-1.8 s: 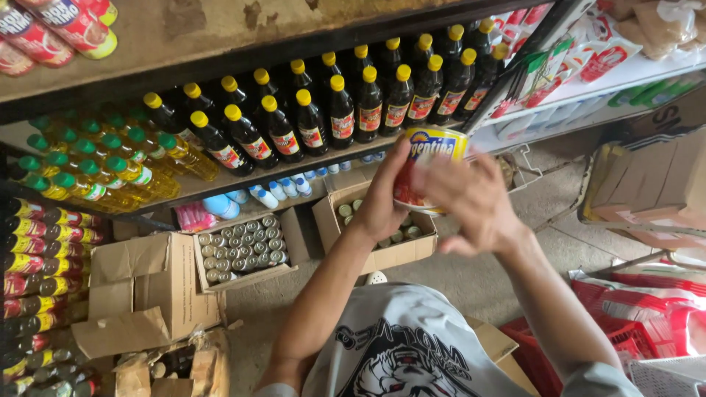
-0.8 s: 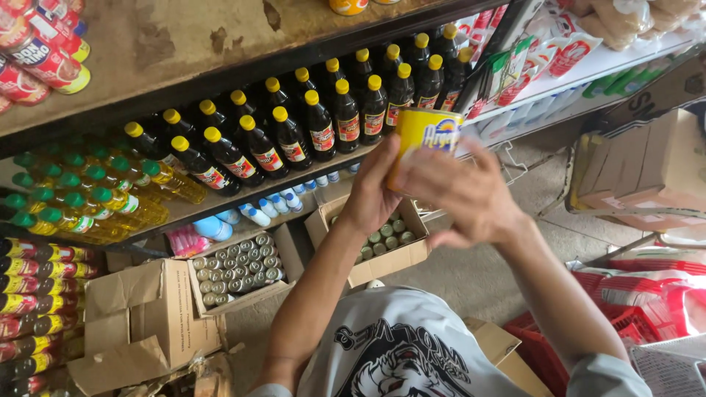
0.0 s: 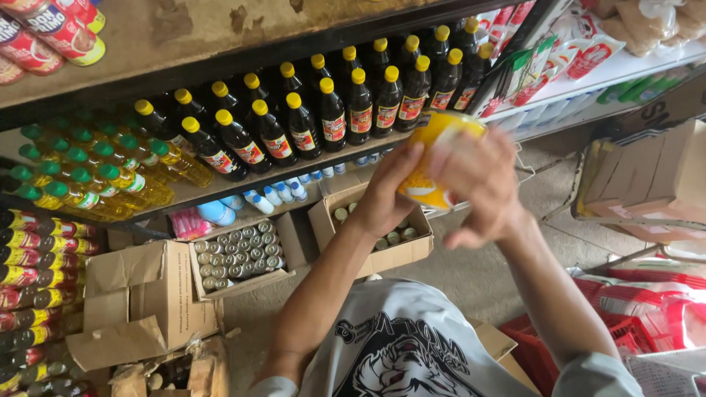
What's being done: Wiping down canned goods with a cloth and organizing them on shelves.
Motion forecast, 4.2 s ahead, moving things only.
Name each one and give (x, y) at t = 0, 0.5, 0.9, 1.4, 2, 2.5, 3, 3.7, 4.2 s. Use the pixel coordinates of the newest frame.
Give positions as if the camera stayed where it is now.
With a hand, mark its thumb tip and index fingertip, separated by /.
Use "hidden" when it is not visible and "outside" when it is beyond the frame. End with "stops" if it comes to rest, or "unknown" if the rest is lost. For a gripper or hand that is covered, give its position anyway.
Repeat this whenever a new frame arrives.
yellow Argentina can: (439, 160) (431, 160) (420, 170) (406, 166) (411, 160) (402, 167) (402, 167) (413, 174) (431, 149)
small white cloth: (450, 141) (443, 134) (437, 128) hidden hidden (414, 150) (417, 142) (421, 130) (455, 162)
left hand: (418, 152)/(442, 136) (404, 150)/(429, 143) (392, 149)/(413, 136) (387, 150)/(411, 136) (397, 147)/(420, 116) (388, 149)/(416, 141) (372, 147)/(403, 139) (383, 149)/(413, 127) (412, 138)/(414, 138)
right hand: (446, 252)/(430, 171) (443, 261)/(413, 186) (446, 232)/(425, 151) (416, 267)/(396, 203) (403, 275)/(382, 217) (409, 254)/(394, 176) (411, 247)/(394, 178) (415, 232)/(405, 152) (461, 173)/(447, 175)

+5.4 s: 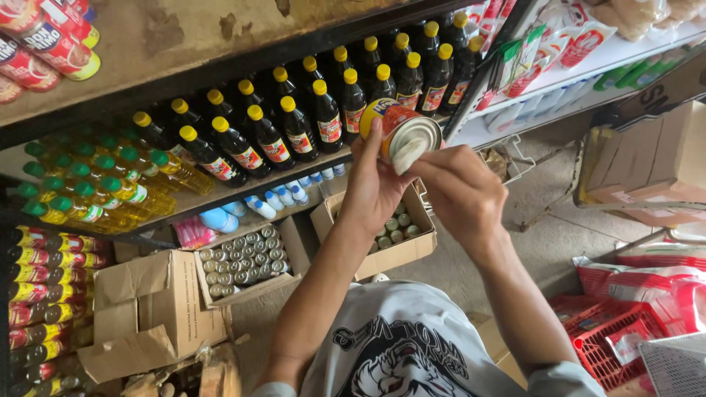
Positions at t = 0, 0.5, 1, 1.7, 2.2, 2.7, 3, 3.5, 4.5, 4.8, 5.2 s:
yellow Argentina can: (398, 132) (399, 139) (390, 130) (398, 134) (378, 139) (419, 160) (424, 159) (422, 155) (421, 148) (418, 132) (446, 80)
small white cloth: (408, 153) (406, 155) (414, 150) (416, 164) (449, 163) (441, 150) (444, 145) (441, 139) (444, 142) (450, 138) hidden
left hand: (375, 122)/(376, 134) (379, 130)/(371, 135) (369, 117)/(364, 119) (379, 125)/(368, 119) (409, 154)/(386, 112) (448, 178)/(434, 113) (443, 165)/(432, 112) (437, 156)/(428, 110) (441, 155)/(428, 104) (428, 161)/(414, 87) (475, 117)/(441, 46)
right hand: (423, 159)/(411, 172) (418, 167)/(406, 174) (434, 158)/(423, 170) (429, 178)/(421, 185) (455, 168)/(451, 176) (460, 141)/(449, 149) (455, 129)/(449, 129) (454, 122)/(450, 123) (452, 126)/(455, 126) (471, 132)/(467, 138) (445, 135)/(462, 86)

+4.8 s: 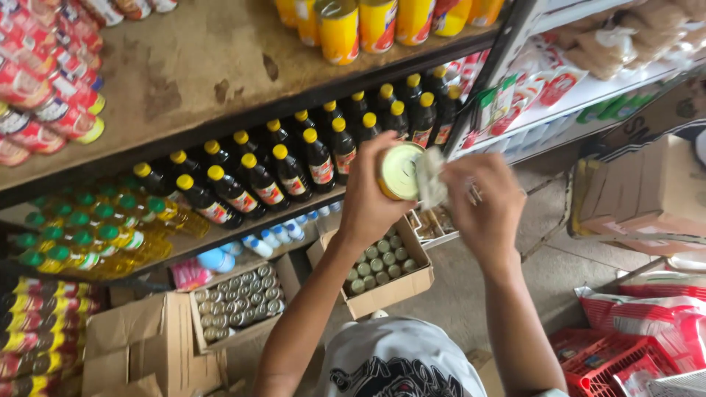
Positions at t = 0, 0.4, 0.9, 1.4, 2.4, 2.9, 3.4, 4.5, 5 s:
yellow Argentina can: (402, 172) (423, 126) outside outside outside outside outside outside outside
small white cloth: (430, 178) hidden hidden hidden outside outside outside outside outside
left hand: (413, 198)/(394, 133) (451, 158)/(417, 97) (295, 55)/(280, 41) (300, 78)/(285, 70) (299, 77)/(287, 73) stops
right hand: (448, 171)/(446, 177) (427, 174)/(439, 129) (461, 10)/outside outside outside outside outside outside outside

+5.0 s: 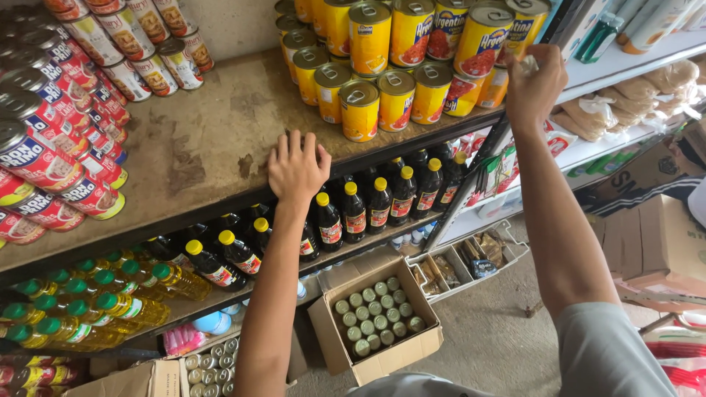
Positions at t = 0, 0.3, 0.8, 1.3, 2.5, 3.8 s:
yellow Argentina can: (482, 41) (482, 41) (483, 95) (506, 80) (438, 48) hidden
small white cloth: (529, 64) (524, 60) hidden hidden (455, 69) (426, 325)
left hand: (317, 145)/(309, 146) (316, 145)/(309, 146) (316, 149)/(308, 149) (312, 145)/(306, 145) (311, 144)/(305, 146) (378, 331)/(383, 322)
right hand: (509, 52)/(526, 53) (507, 55)/(524, 44) (449, 99)/(500, 93) (476, 88)/(537, 75) (432, 70)/(461, 43) (433, 327)/(429, 316)

